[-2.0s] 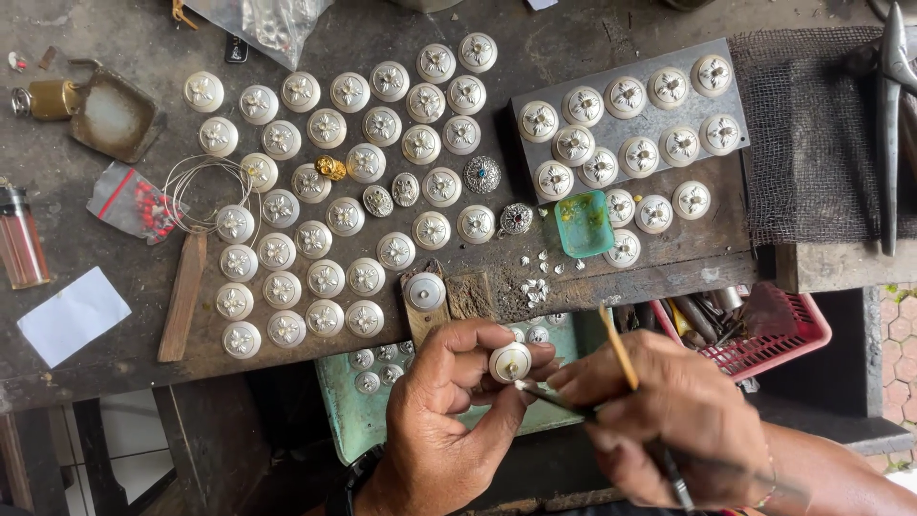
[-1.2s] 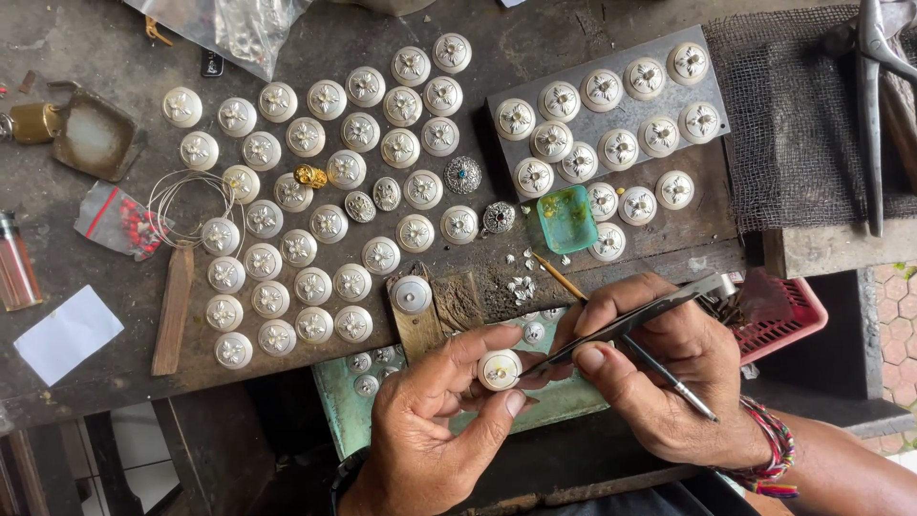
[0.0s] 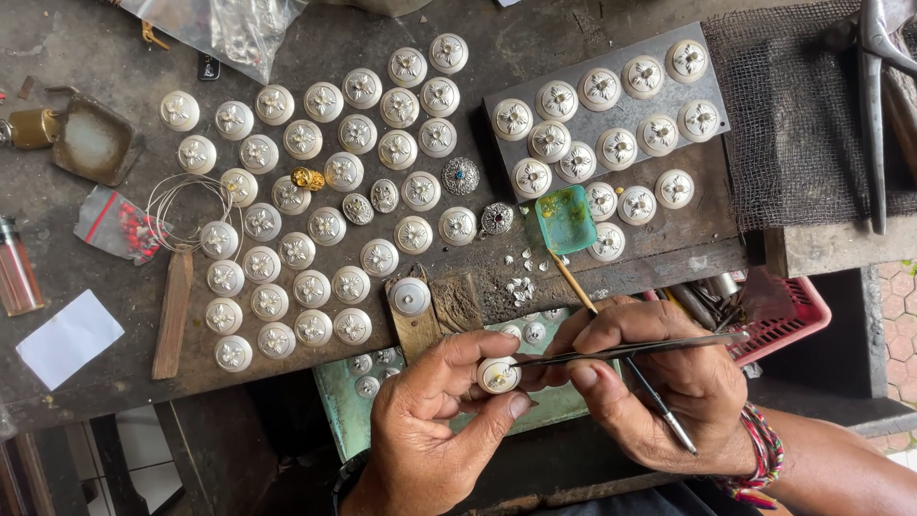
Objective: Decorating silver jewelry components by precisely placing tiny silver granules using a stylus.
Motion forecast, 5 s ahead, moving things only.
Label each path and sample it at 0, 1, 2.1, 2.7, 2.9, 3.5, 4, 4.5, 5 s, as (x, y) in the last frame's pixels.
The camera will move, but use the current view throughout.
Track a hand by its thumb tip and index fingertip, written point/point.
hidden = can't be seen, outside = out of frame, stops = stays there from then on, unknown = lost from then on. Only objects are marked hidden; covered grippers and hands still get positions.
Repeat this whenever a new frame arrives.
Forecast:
metal tweezers: (630, 350) (635, 378) (631, 396) (629, 397) (629, 397) (626, 392) (641, 396) (723, 382) (913, 303)
thin wood-tipped brush stylus: (623, 354) (626, 360) (621, 374) (616, 373) (618, 374) (613, 371) (624, 367) (725, 364) outside
right hand: (579, 367)/(588, 356) (591, 382)/(669, 362) (581, 393)/(584, 389) (578, 394)/(578, 387) (579, 393)/(583, 385) (576, 391)/(568, 385) (586, 393)/(586, 383) (667, 383)/(677, 371) outside

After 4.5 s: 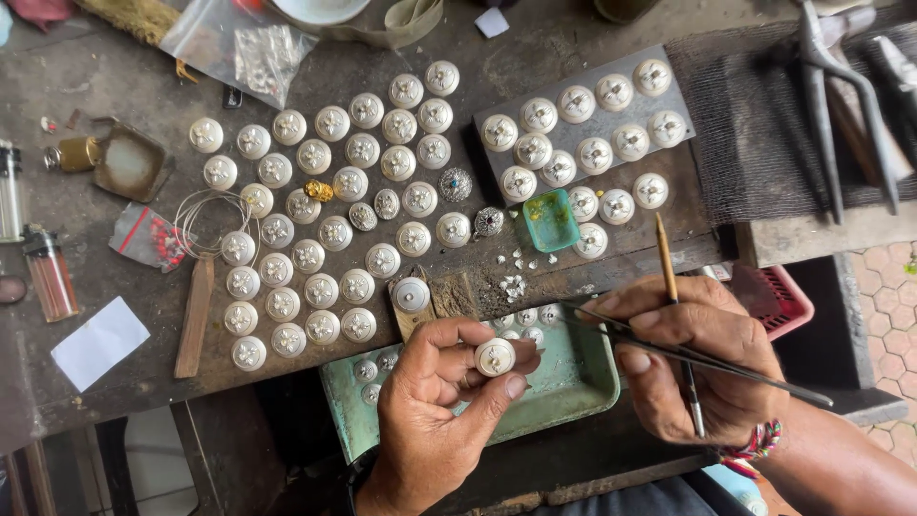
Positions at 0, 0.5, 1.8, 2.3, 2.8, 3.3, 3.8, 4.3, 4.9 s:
metal tweezers: (695, 357) (856, 273) (768, 116) stops
thin wood-tipped brush stylus: (681, 325) (915, 261) (640, 242) (622, 232) (639, 243) (639, 327) (609, 347) (599, 345) (600, 337)
right hand: (632, 345)/(642, 336) (873, 269)/(896, 230) (614, 244)/(602, 213) (600, 235)/(587, 211) (615, 247)/(606, 221) (594, 331)/(591, 324) (568, 353)/(558, 340) (560, 351)/(551, 336) (563, 346)/(556, 332)

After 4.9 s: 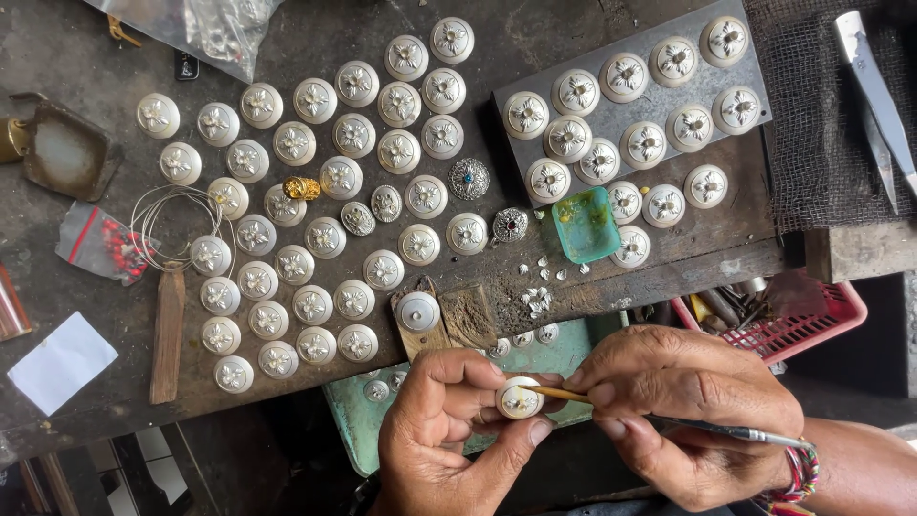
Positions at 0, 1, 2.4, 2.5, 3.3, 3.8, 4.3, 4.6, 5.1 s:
round silver dome ornament: (519, 398) (527, 403) (522, 393) (523, 393) (521, 394) (515, 390) (516, 391) (512, 389) (509, 382)
metal tweezers: (875, 107) (875, 107) (643, 272) (639, 267) (625, 271) (630, 264) (624, 269) (634, 271) (692, 443)
thin wood-tipped brush stylus: (666, 417) outside (663, 262) (653, 254) (646, 262) (652, 261) (644, 264) (656, 265) (673, 414)
left hand: (549, 421)/(502, 383) (552, 432)/(524, 376) (511, 370)/(551, 383) (517, 369)/(557, 384) (502, 379)/(515, 363) (494, 403)/(501, 371) (497, 405)/(500, 369) (490, 399)/(500, 366) (534, 407)/(506, 361)
right hand: (618, 425)/(607, 402) (910, 146)/outside (594, 249)/(607, 223) (588, 245)/(600, 218) (582, 249)/(590, 228) (581, 253)/(595, 231) (575, 247)/(587, 225) (589, 257)/(599, 230) (623, 437)/(618, 422)

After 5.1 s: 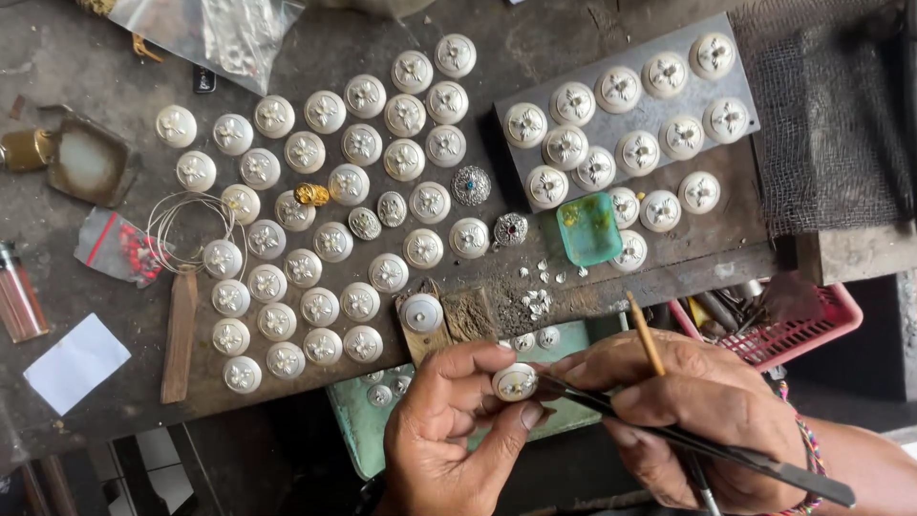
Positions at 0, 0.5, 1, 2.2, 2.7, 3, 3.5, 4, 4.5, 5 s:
metal tweezers: (695, 440) (663, 439) (662, 438) (662, 440) (659, 437) (658, 436) (658, 444) (660, 446) (731, 442) (719, 330)
thin wood-tipped brush stylus: (675, 409) (651, 415) (649, 415) (648, 414) (645, 411) (641, 410) (645, 416) (647, 418) (717, 404) (721, 314)
right hand: (626, 432)/(622, 418) (605, 433)/(596, 420) (600, 433)/(591, 418) (607, 435)/(590, 429) (602, 431)/(585, 424) (601, 430)/(585, 425) (605, 439)/(592, 432) (607, 441)/(593, 434) (657, 421)/(660, 399) (657, 319)/(671, 292)

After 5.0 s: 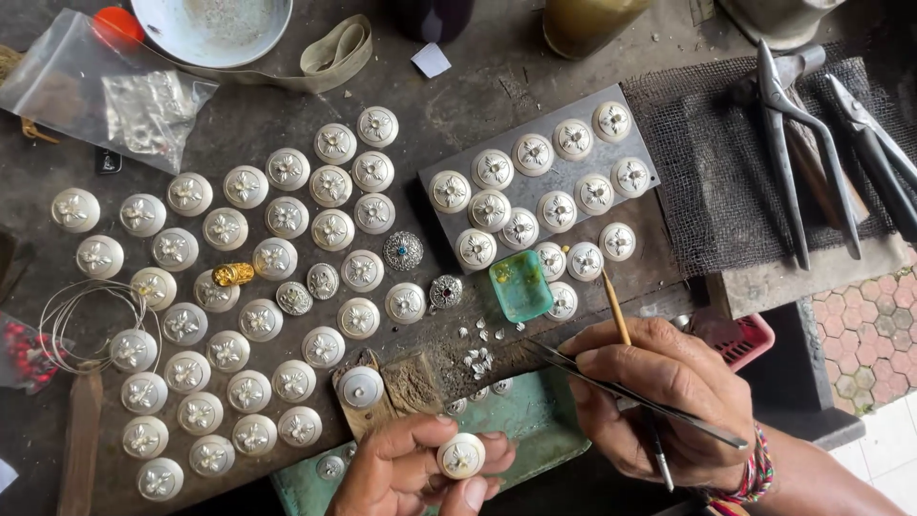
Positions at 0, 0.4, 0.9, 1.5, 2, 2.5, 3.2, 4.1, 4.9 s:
metal tweezers: (638, 396) (634, 366) (620, 384) (634, 372) (619, 387) (624, 404) outside outside outside
thin wood-tipped brush stylus: (638, 380) (636, 354) (620, 367) (630, 359) (617, 370) (623, 388) outside (585, 514) (581, 512)
left hand: (480, 479)/(452, 434) (472, 500)/(449, 438) (480, 487)/(450, 434) (476, 483)/(450, 433) (483, 481)/(452, 435) (482, 469)/(448, 431) (477, 481)/(444, 449) stops
right hand: (582, 387)/(591, 361) (582, 365)/(589, 336) (571, 380)/(573, 351) (584, 370)/(583, 348) (570, 382)/(570, 357) (574, 403)/(576, 376) outside outside/(543, 515) outside

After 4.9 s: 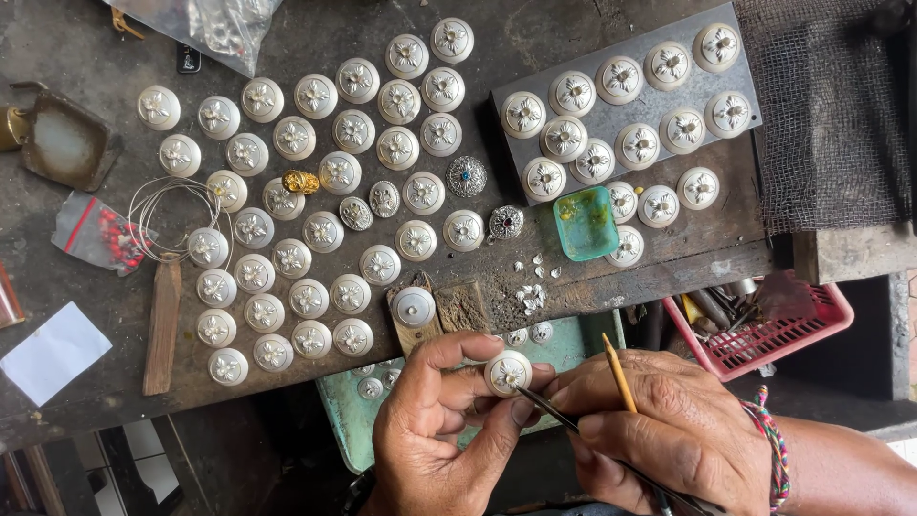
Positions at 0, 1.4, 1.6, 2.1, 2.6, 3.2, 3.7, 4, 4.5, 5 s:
round silver dome ornament: (507, 373) (508, 374) (508, 372) (510, 375) (511, 375) (512, 375) (515, 379) (514, 386) (528, 418) (540, 452)
metal tweezers: (602, 450) (602, 448) (602, 448) (600, 446) (600, 446) (600, 443) (671, 426) (696, 442) (743, 469) (785, 447)
thin wood-tipped brush stylus: (640, 433) (638, 431) (642, 432) (645, 435) (641, 435) (646, 432) (660, 404) (684, 416) (739, 448) (808, 448)
left hand: (533, 398)/(502, 352) (530, 397)/(501, 353) (531, 398)/(503, 353) (532, 400)/(505, 356) (532, 401)/(505, 354) (532, 402)/(505, 354) (530, 405)/(511, 361) (531, 415)/(510, 366) (542, 452)/(521, 398) (553, 478)/(533, 437)
right hand: (596, 466)/(593, 434) (594, 468)/(592, 436) (598, 470)/(595, 435) (590, 460)/(598, 436) (585, 464)/(588, 436) (589, 458)/(595, 432) (603, 412)/(616, 403) (621, 430)/(627, 419) (670, 447)/(698, 434) (734, 424)/(765, 432)

